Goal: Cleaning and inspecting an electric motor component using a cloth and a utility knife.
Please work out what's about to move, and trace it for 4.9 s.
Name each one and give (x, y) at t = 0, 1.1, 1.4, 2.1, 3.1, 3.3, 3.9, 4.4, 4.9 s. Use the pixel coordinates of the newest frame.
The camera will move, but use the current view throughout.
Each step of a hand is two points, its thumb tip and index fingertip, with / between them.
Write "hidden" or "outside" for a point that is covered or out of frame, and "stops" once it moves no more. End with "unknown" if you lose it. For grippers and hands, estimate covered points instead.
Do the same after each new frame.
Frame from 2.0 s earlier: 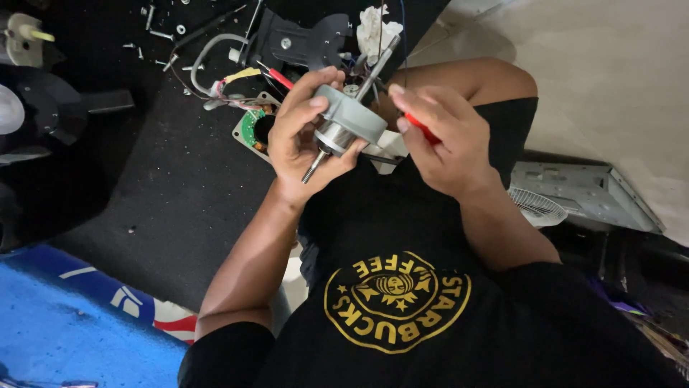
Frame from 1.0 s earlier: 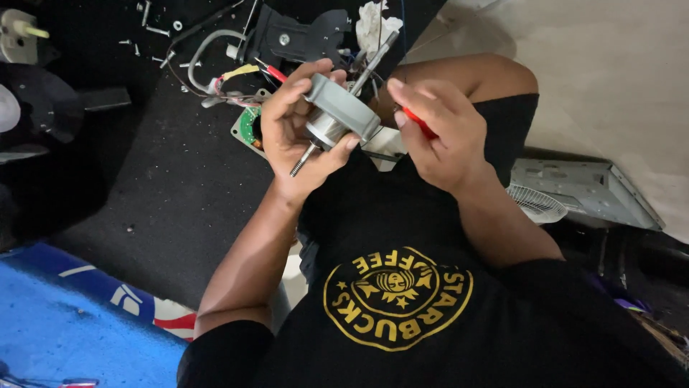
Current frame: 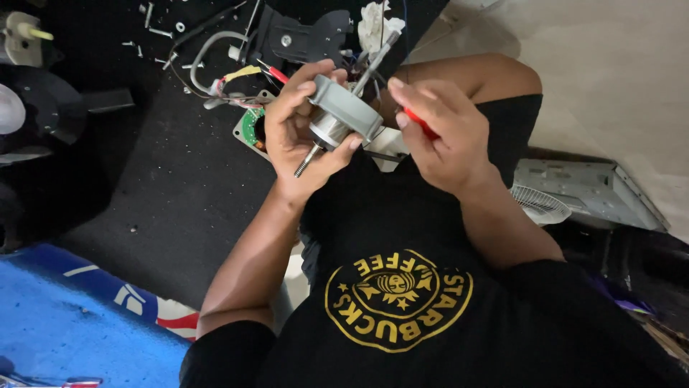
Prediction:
red utility knife: (416, 117) (398, 121) (403, 118) stops
left hand: (362, 139)/(311, 87) (357, 136)/(301, 81) (360, 139)/(303, 82) (364, 141)/(307, 87) (369, 142)/(322, 95) (372, 141)/(331, 100) (372, 140)/(332, 101) (373, 139)/(337, 103) (374, 138)/(342, 103)
right hand: (401, 117)/(394, 87) (381, 123)/(382, 102) (386, 120)/(385, 94) (385, 116)/(383, 89) (389, 121)/(388, 93) stops

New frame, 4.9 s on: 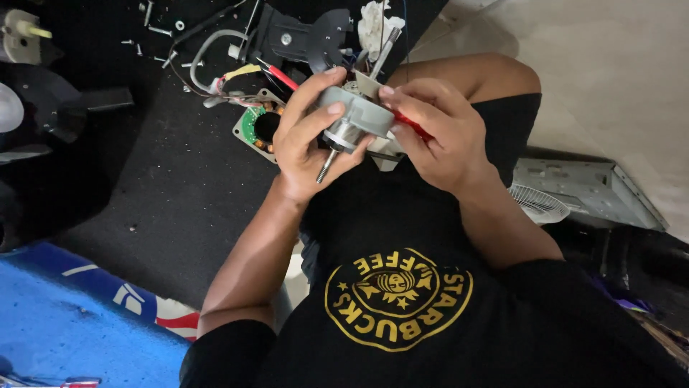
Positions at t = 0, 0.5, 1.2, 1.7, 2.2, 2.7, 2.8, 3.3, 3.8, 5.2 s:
red utility knife: (407, 121) (409, 116) (410, 118) (417, 115) stops
left hand: (374, 138)/(343, 103) (376, 139)/(345, 104) (375, 138)/(345, 105) (376, 140)/(344, 106) (369, 139)/(325, 92) (369, 141)/(324, 92) (369, 138)/(325, 94) (370, 136)/(329, 94) (369, 137)/(326, 93) (369, 138)/(320, 88)
right hand: (394, 123)/(385, 93) (396, 118)/(388, 88) (394, 123)/(390, 92) (400, 120)/(401, 88) stops

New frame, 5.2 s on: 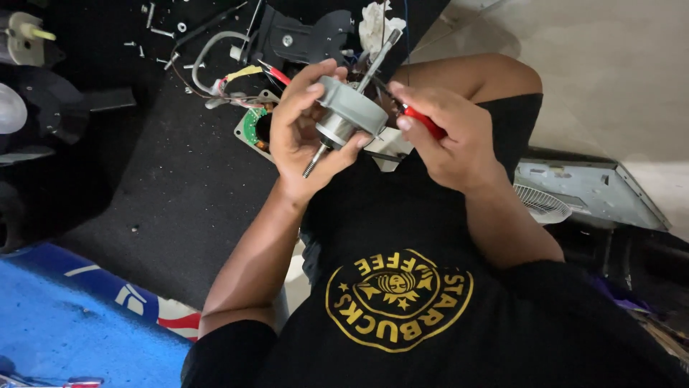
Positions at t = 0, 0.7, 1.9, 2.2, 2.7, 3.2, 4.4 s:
gray motor housing with rotor shaft: (349, 109) (339, 105) (336, 100) (334, 98) (331, 99) (336, 99) (361, 113)
red utility knife: (418, 116) (413, 118) (415, 115) (409, 120) (409, 120) (441, 114) (478, 103)
left hand: (369, 138)/(319, 88) (358, 134)/(306, 75) (350, 130)/(304, 69) (347, 129)/(303, 65) (337, 123)/(299, 59) (343, 128)/(307, 56) (367, 142)/(342, 60)
right hand: (401, 125)/(397, 89) (397, 124)/(394, 92) (397, 119)/(395, 86) (391, 125)/(389, 93) (389, 124)/(387, 93) (419, 121)/(422, 74) (432, 100)/(446, 85)

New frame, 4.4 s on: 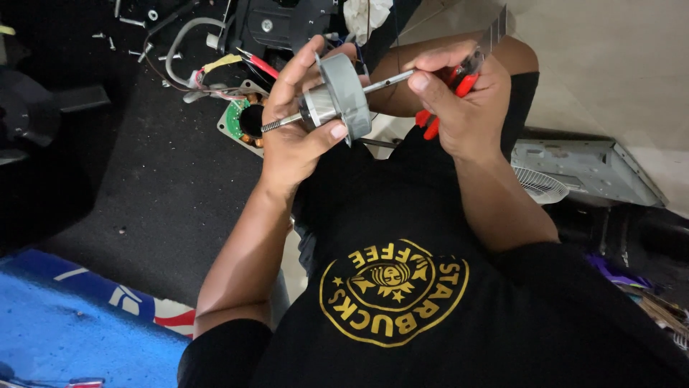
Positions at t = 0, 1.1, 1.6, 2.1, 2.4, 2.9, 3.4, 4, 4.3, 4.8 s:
gray motor housing with rotor shaft: (341, 99) (321, 93) (322, 94) (327, 92) (327, 91) (328, 91) (328, 95) (330, 94) (325, 94) (323, 92)
red utility knife: (465, 82) (394, 94) (393, 95) (393, 95) (391, 94) (395, 94) stops
left hand: (350, 130)/(315, 42) (344, 121)/(284, 59) (345, 121)/(285, 60) (350, 122)/(290, 61) (350, 121)/(291, 60) (351, 121)/(294, 63) (350, 122)/(294, 65) (350, 123)/(295, 63) (348, 125)/(288, 60) (344, 124)/(286, 50)
right hand: (416, 82)/(430, 65) (389, 103)/(388, 77) (387, 104)/(382, 81) (385, 107)/(377, 73) (387, 102)/(378, 69) (387, 104)/(381, 66) (386, 105)/(380, 69) (391, 99)/(383, 67) stops

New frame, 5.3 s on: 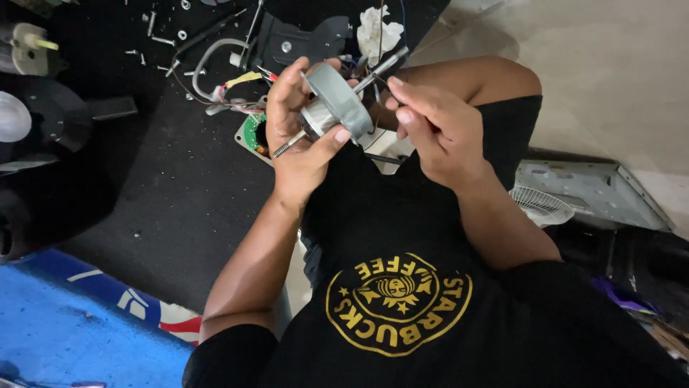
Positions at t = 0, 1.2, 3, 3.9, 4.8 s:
gray motor housing with rotor shaft: (337, 103) (347, 114) (308, 93) (327, 103) (353, 118)
red utility knife: (405, 108) (398, 110) (618, 350) (576, 371) (429, 122)
left hand: (351, 134)/(302, 64) (366, 140)/(319, 91) (331, 117)/(267, 60) (344, 128)/(288, 71) (365, 141)/(327, 94)
right hand: (401, 114)/(395, 86) (396, 120)/(387, 94) (556, 268)/(530, 252) (592, 304)/(588, 312) (416, 131)/(427, 100)

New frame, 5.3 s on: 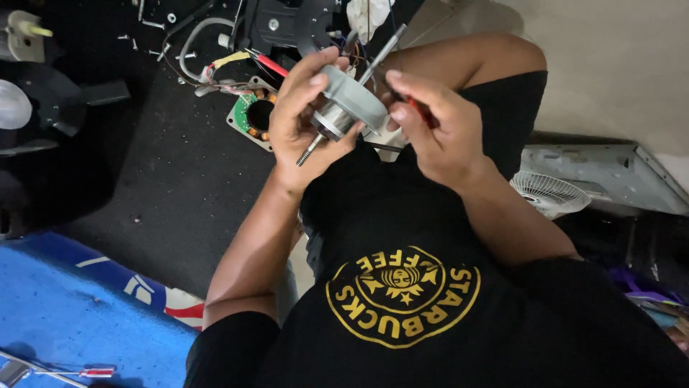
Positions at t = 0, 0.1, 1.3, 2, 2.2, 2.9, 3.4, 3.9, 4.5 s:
gray motor housing with rotor shaft: (349, 101) (350, 101) (353, 103) (351, 108) (356, 110) (358, 112) (359, 116) stops
red utility knife: (416, 107) (417, 108) (430, 108) (420, 121) (427, 112) (425, 128) (429, 130) (427, 130) (435, 130)
left hand: (364, 123)/(324, 77) (366, 122)/(326, 78) (368, 125)/(338, 86) (366, 128)/(340, 95) (367, 130)/(347, 99) (368, 129)/(350, 106) (371, 134)/(357, 112) stops
right hand: (396, 110)/(395, 78) (395, 113)/(393, 80) (404, 105)/(398, 75) (406, 116)/(392, 83) (412, 112)/(396, 80) (409, 117)/(390, 90) (411, 118)/(393, 91) (412, 121)/(391, 94) (414, 117)/(397, 89)

